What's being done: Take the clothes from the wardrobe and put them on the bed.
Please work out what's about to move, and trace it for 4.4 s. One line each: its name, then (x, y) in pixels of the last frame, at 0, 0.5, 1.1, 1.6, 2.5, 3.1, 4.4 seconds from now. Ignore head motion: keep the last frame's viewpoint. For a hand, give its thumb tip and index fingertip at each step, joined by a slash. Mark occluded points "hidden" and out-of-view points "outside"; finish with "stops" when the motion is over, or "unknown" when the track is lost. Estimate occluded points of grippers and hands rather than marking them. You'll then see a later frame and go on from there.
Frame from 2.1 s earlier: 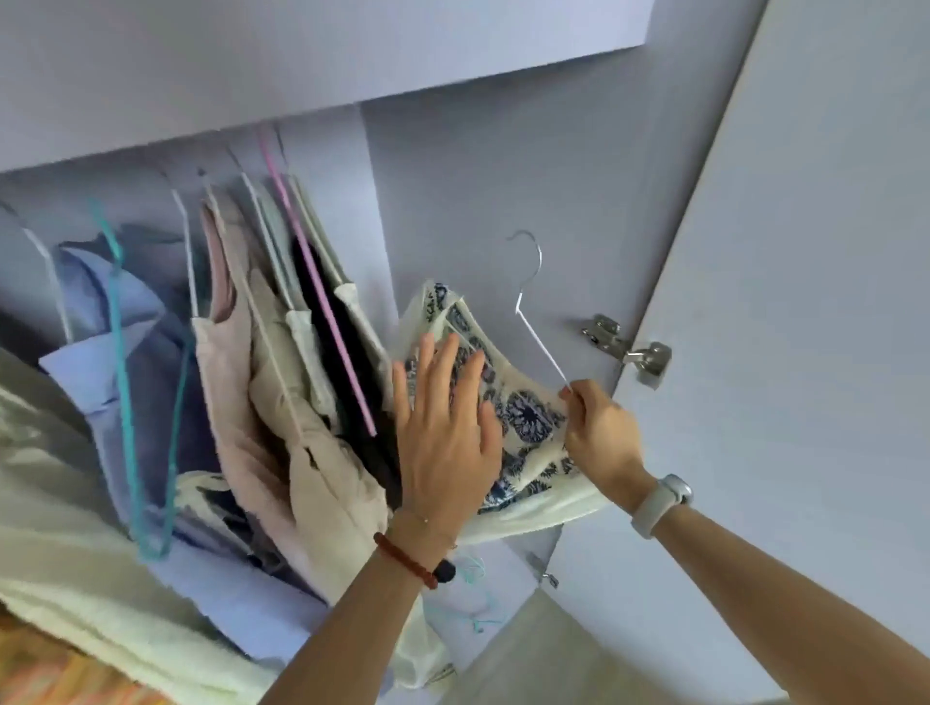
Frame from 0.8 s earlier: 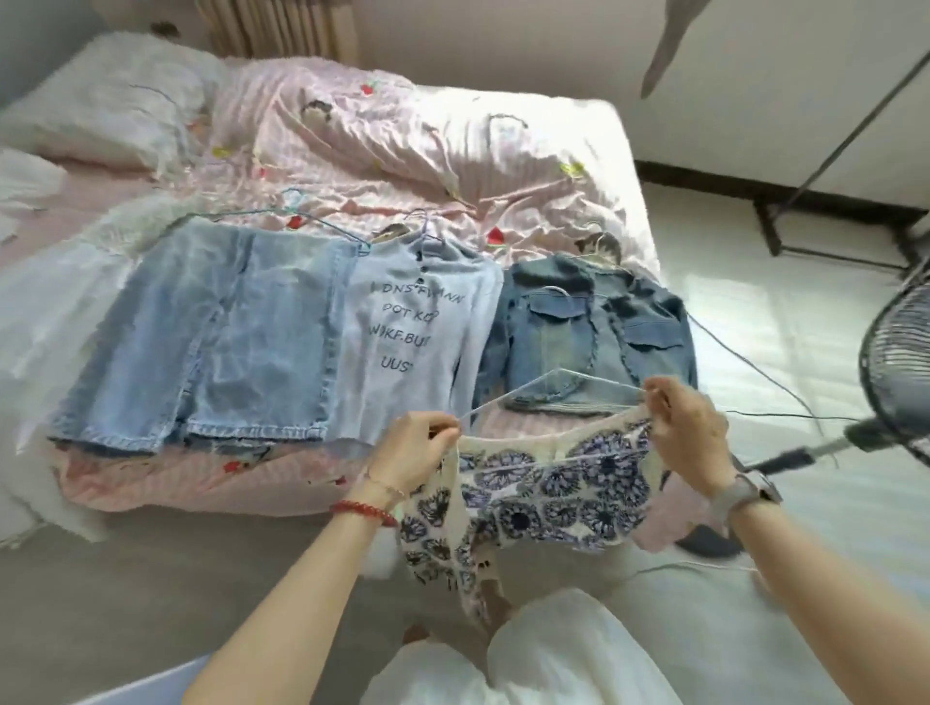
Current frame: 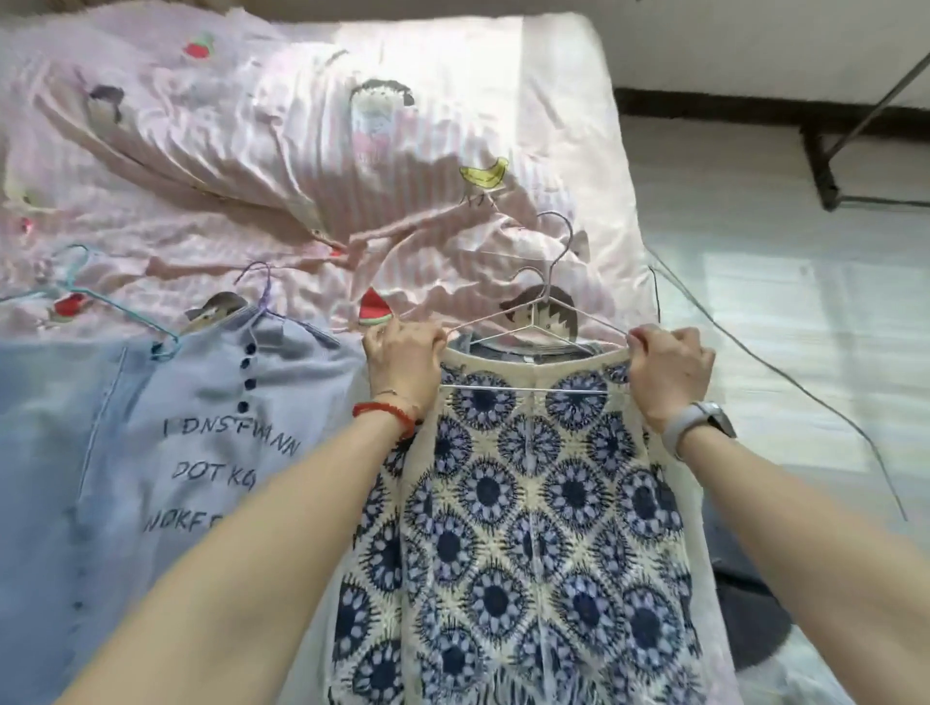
blue and cream crochet top on hanger: (530, 516) (521, 504) (470, 508) stops
left hand: (439, 332)/(444, 337) (435, 342)/(427, 317) outside unknown
right hand: (635, 330)/(633, 326) (553, 340)/(565, 307) outside unknown

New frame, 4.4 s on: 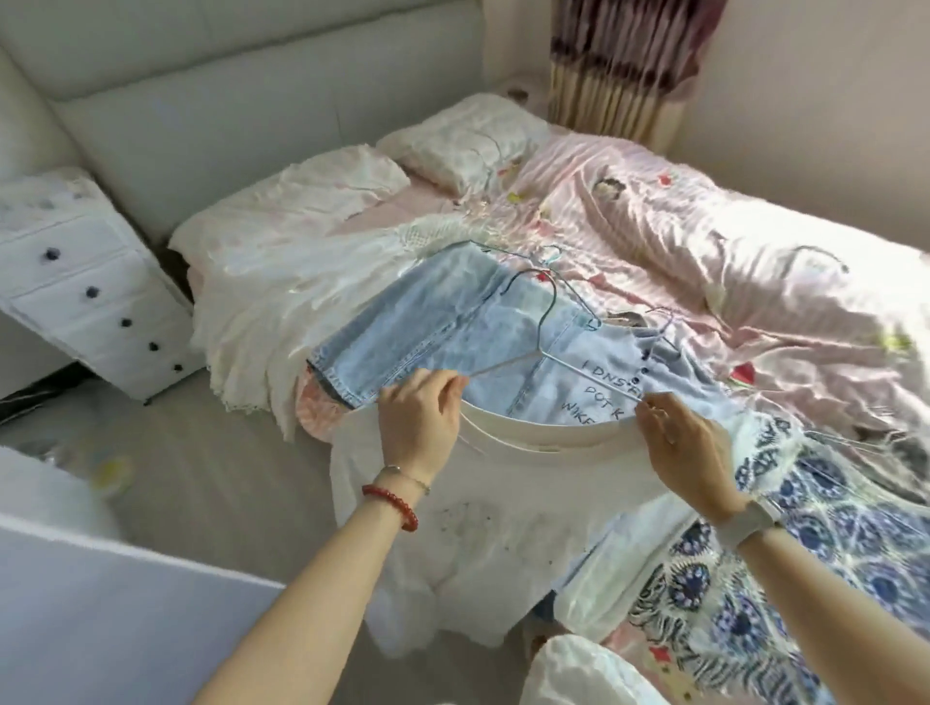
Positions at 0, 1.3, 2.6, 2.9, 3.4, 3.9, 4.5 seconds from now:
white embroidered T-shirt on hanger: (494, 516) (615, 423) hidden hidden hidden hidden (596, 401)
left hand: (456, 377)/(458, 384) (599, 353)/(596, 340) unknown
right hand: (645, 402)/(637, 401) (696, 356)/(703, 345) unknown

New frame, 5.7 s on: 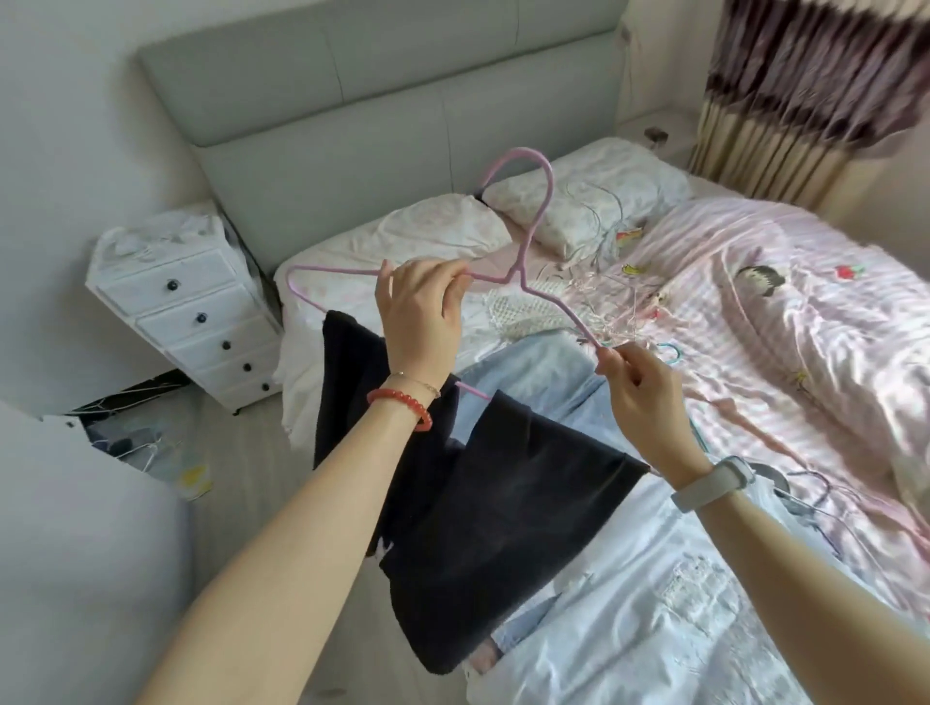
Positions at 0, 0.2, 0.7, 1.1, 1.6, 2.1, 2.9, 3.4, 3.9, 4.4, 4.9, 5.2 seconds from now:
black trousers on pink hanger: (472, 501) (513, 458) (522, 466) (525, 454) (508, 464) stops
left hand: (461, 274)/(462, 268) (547, 289)/(540, 252) (561, 455)/(541, 421) (552, 453)/(541, 422) (410, 534)/(393, 507) outside unknown
right hand: (603, 349)/(598, 374) (671, 313)/(663, 337) (692, 387)/(691, 381) (654, 407)/(663, 389) (479, 484)/(480, 467) outside unknown

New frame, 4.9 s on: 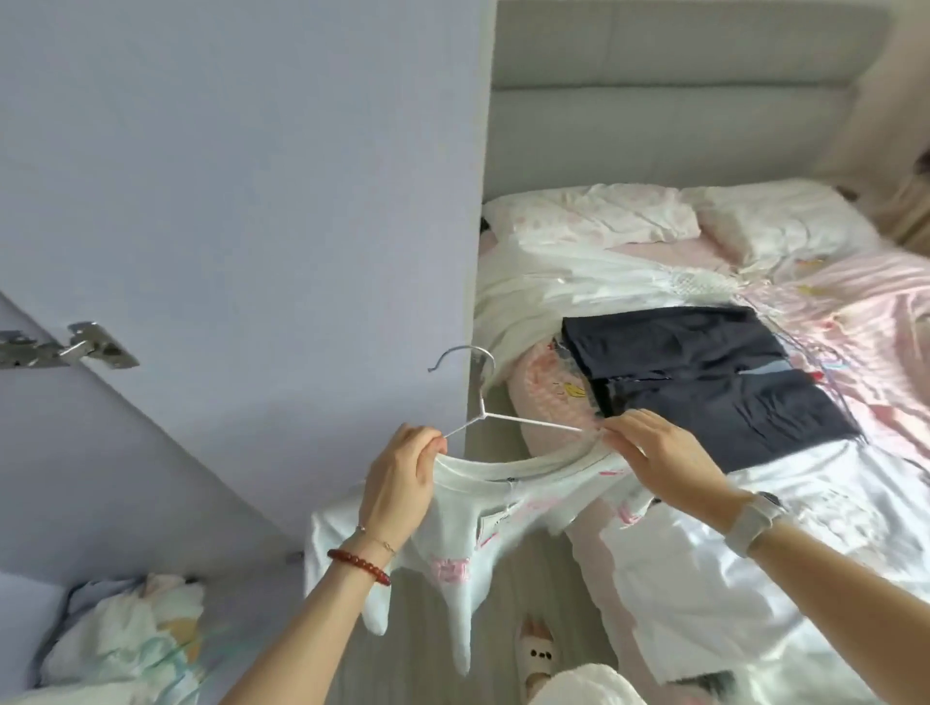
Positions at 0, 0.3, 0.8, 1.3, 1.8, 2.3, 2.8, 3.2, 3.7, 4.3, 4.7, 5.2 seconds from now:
white T-shirt with pink paw prints on hanger: (480, 531) (627, 515) (803, 574) outside (848, 576) (853, 531) stops
beige trousers on hanger: outside outside outside outside outside outside outside outside outside outside (263, 570) (555, 528)
left hand: (430, 434)/(439, 451) (632, 412)/(617, 430) (857, 418)/(834, 420) outside (861, 549)/(850, 524) (822, 474)/(820, 448) (471, 488)/(449, 477) outside outside outside outside (511, 436)/(514, 446)
right hand: (605, 434)/(599, 428) (757, 457)/(734, 455) outside outside outside (919, 499)/(909, 490) (579, 465)/(558, 456) (77, 622)/(52, 595) outside outside (150, 474)/(198, 487) (638, 380)/(633, 394)

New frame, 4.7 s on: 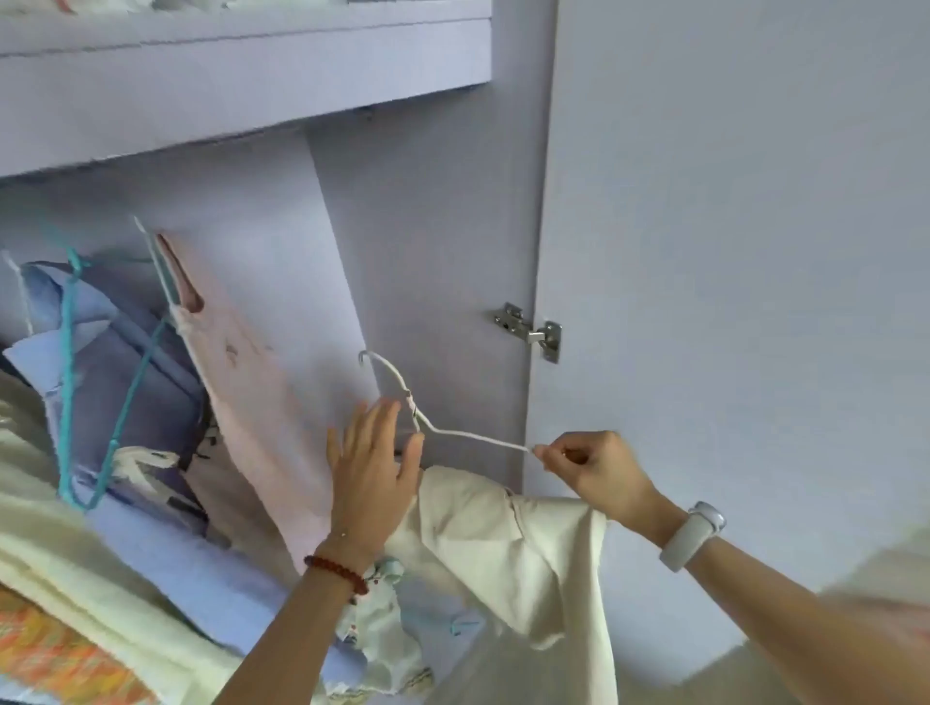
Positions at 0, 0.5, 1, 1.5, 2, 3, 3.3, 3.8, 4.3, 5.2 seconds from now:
beige trousers on hanger: (516, 560) outside outside outside outside outside stops
pink printed T-shirt on hanger: (254, 414) (254, 414) (254, 414) (254, 414) (254, 414) (254, 414) (254, 414) (254, 414) (254, 414) (212, 420)
left hand: (414, 433)/(402, 413) outside outside unknown
right hand: (535, 445)/(553, 477) outside unknown

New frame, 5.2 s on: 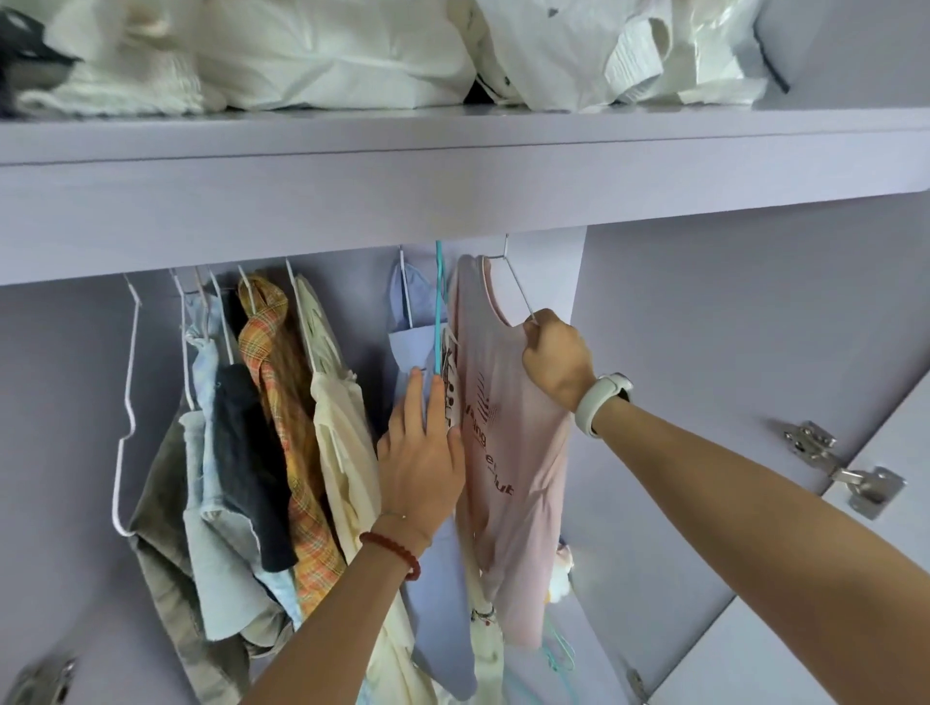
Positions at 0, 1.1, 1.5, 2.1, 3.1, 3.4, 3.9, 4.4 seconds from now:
pink printed T-shirt on hanger: (511, 443) outside hidden hidden hidden hidden hidden hidden
left hand: (453, 429)/(438, 381) outside unknown
right hand: (540, 333)/(532, 334) outside unknown

